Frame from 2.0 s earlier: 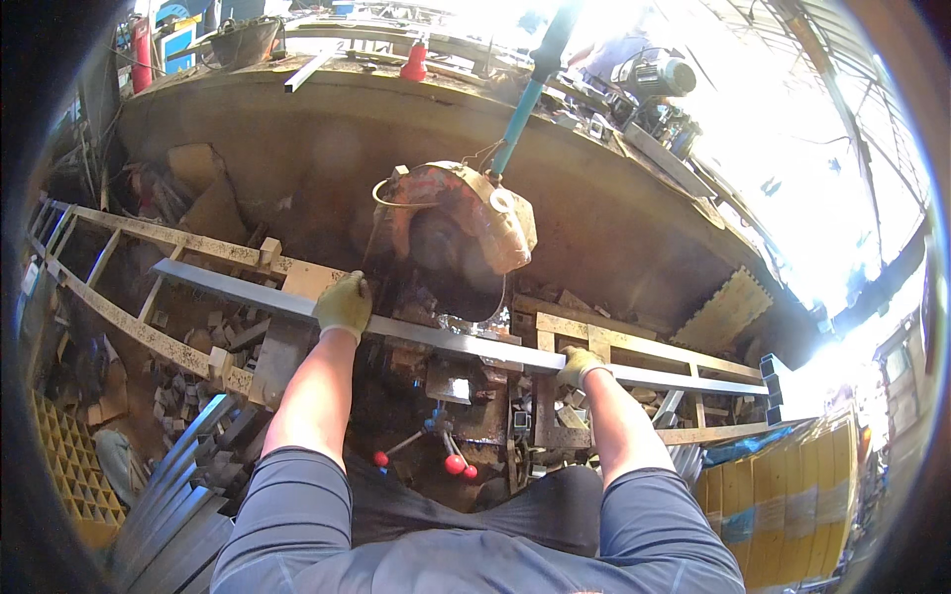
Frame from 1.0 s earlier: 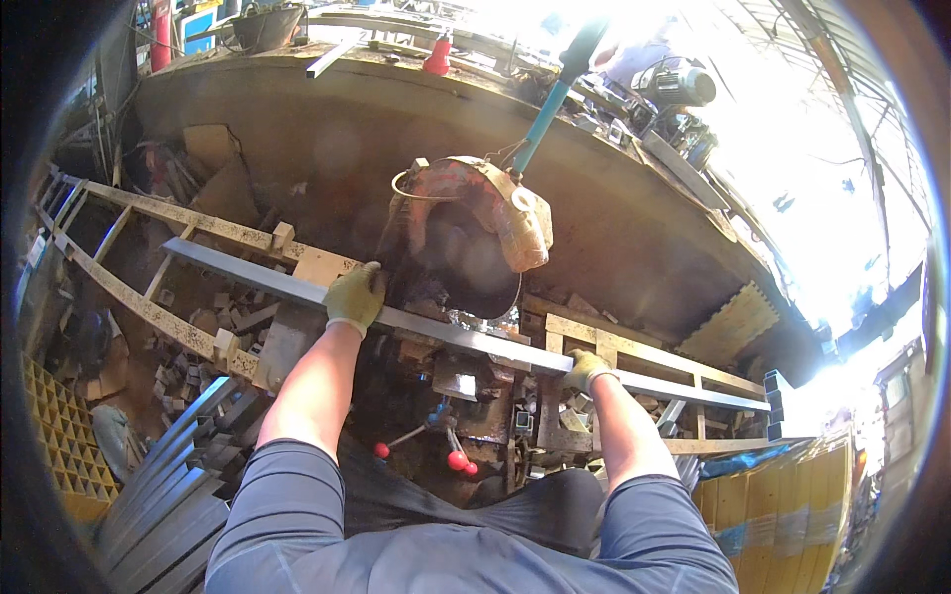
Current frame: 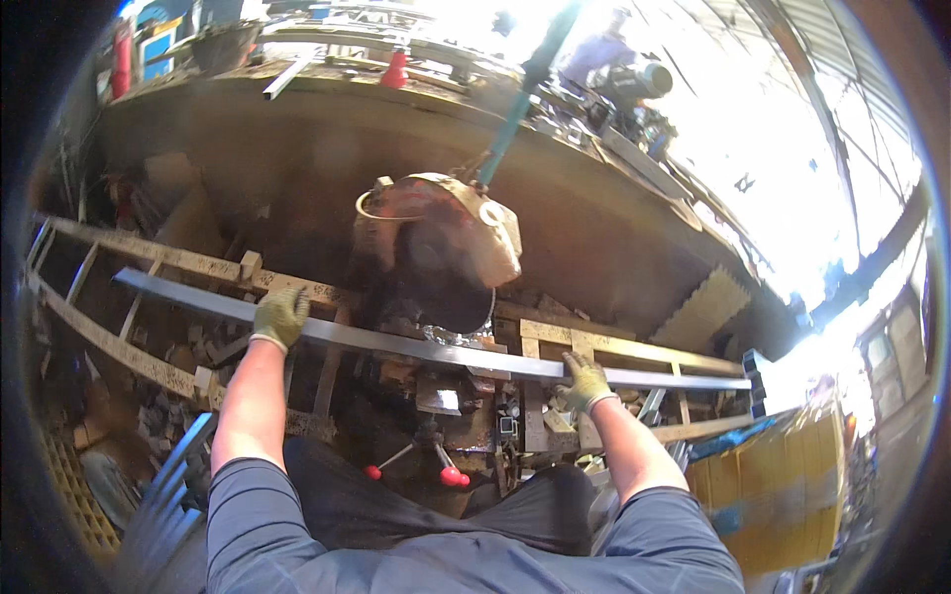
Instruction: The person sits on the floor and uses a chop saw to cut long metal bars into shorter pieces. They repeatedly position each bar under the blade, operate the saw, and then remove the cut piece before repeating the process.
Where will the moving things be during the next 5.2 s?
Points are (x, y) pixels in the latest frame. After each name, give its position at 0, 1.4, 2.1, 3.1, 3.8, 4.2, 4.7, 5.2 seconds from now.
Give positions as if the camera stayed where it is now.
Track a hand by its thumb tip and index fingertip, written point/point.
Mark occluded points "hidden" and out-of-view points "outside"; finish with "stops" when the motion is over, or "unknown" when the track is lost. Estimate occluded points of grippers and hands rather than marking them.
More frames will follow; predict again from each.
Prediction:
long square metal bar: (443, 353) (435, 348) (345, 330) (357, 329) (338, 325) (335, 322) (376, 341) (415, 345)
left hand: (307, 295)/(305, 284) (301, 332)/(315, 317) (289, 318)/(299, 312) (298, 317)/(305, 311) (271, 315)/(276, 312) (272, 315)/(279, 311) (314, 341)/(330, 313) (314, 332)/(332, 309)
right hand: (556, 390)/(567, 352) (530, 374)/(537, 350) (531, 369)/(531, 343) (539, 371)/(538, 349) (541, 371)/(534, 348) (544, 371)/(540, 349) (534, 372)/(530, 352) (457, 428)/(462, 397)

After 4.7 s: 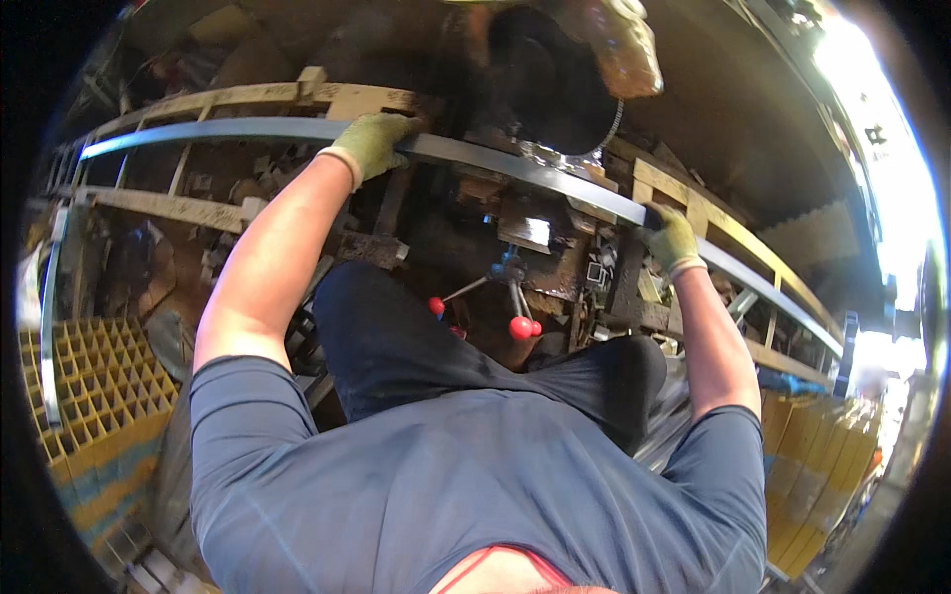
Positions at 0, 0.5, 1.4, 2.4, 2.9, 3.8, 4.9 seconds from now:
long square metal bar: (475, 154) (520, 165) (531, 163) (480, 151) stops
left hand: (401, 150)/(424, 120) (402, 140)/(426, 115) (404, 138)/(429, 112) (472, 280)/(461, 282) (479, 286)/(463, 282) (381, 157)/(364, 114) (379, 156)/(368, 118)
right hand: (650, 233)/(651, 210) (551, 276)/(566, 239) (537, 311)/(541, 299) (533, 314)/(535, 292) (529, 305)/(533, 293) (703, 188)/(694, 172) unknown

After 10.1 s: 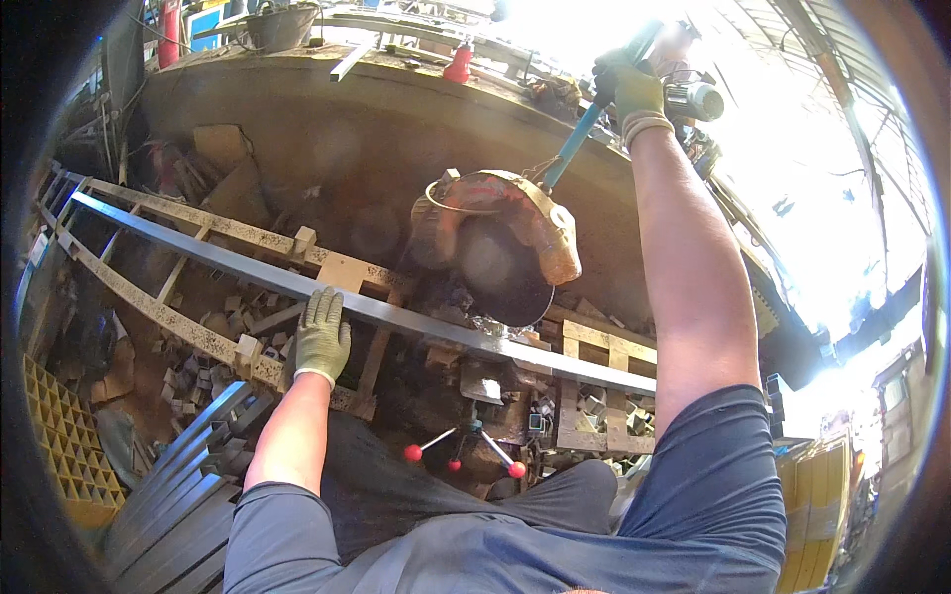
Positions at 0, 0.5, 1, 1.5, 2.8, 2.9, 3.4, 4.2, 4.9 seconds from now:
right hand: (602, 68)/(599, 63) (611, 60)/(611, 57) (610, 60)/(608, 58) (606, 65)/(608, 61) (607, 52)/(608, 57) (601, 42)/(599, 48) (610, 46)/(609, 50) (609, 63)/(611, 60) (607, 59)/(609, 60)

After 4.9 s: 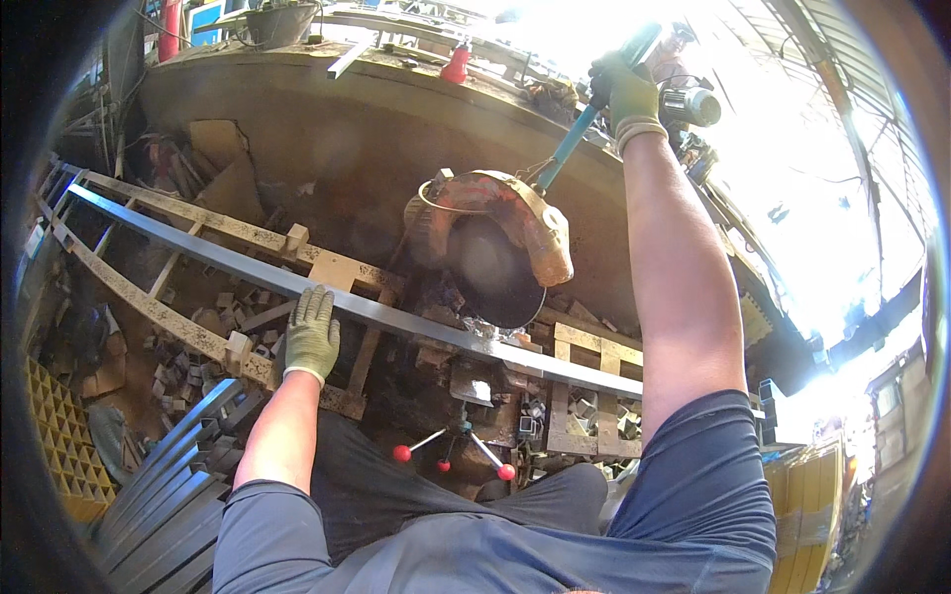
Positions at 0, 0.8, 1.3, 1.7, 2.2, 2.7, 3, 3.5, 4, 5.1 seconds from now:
right hand: (601, 61)/(603, 63) (608, 47)/(600, 58) (601, 55)/(598, 58) (599, 60)/(598, 59) (601, 60)/(607, 50) (601, 46)/(609, 26) (599, 54)/(611, 31) (605, 50)/(623, 29) (609, 49)/(632, 25) (639, 69)/(645, 36)

